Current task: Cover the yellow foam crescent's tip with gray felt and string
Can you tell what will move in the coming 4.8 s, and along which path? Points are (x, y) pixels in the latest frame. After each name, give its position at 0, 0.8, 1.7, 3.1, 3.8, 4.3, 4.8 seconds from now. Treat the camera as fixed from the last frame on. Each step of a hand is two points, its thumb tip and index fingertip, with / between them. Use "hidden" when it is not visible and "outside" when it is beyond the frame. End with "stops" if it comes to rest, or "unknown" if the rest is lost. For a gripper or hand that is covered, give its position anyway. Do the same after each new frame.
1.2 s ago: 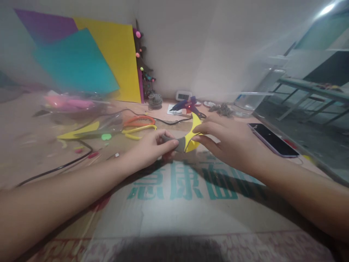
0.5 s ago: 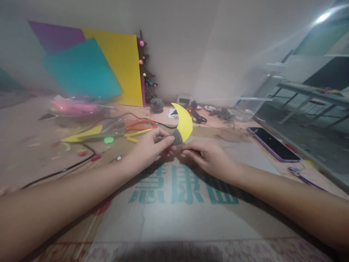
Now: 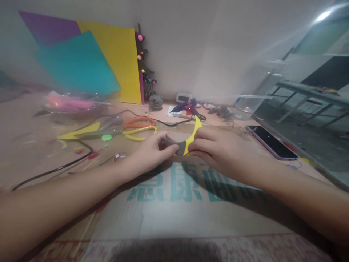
yellow foam crescent with gray felt tip: (193, 137) (194, 141) (179, 120) (195, 135) (199, 152) (220, 179) (194, 131)
thin gray string: (187, 148) (190, 145) (188, 141) (188, 152) (191, 151) (199, 158) hidden
left hand: (178, 147)/(175, 148) (180, 147)/(175, 148) (178, 140)/(171, 140) (183, 155)/(180, 160) (183, 162)/(181, 166) (186, 184)/(186, 183) (183, 150)/(181, 154)
right hand: (193, 151)/(191, 153) (201, 134)/(199, 137) (189, 141)/(184, 135) (197, 147)/(194, 148) (198, 140)/(197, 141) (200, 137)/(202, 138) (195, 131)/(190, 124)

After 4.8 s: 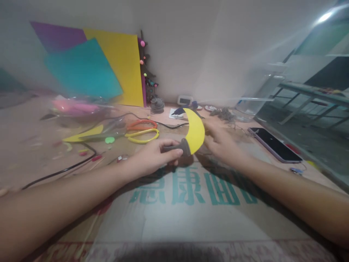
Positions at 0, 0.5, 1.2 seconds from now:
yellow foam crescent with gray felt tip: (195, 134) (190, 132) (187, 136)
left hand: (185, 153)/(183, 156) (181, 140)/(176, 144) (180, 144)/(182, 145)
right hand: (197, 134)/(191, 126) (191, 142)/(194, 152) (189, 147)/(192, 155)

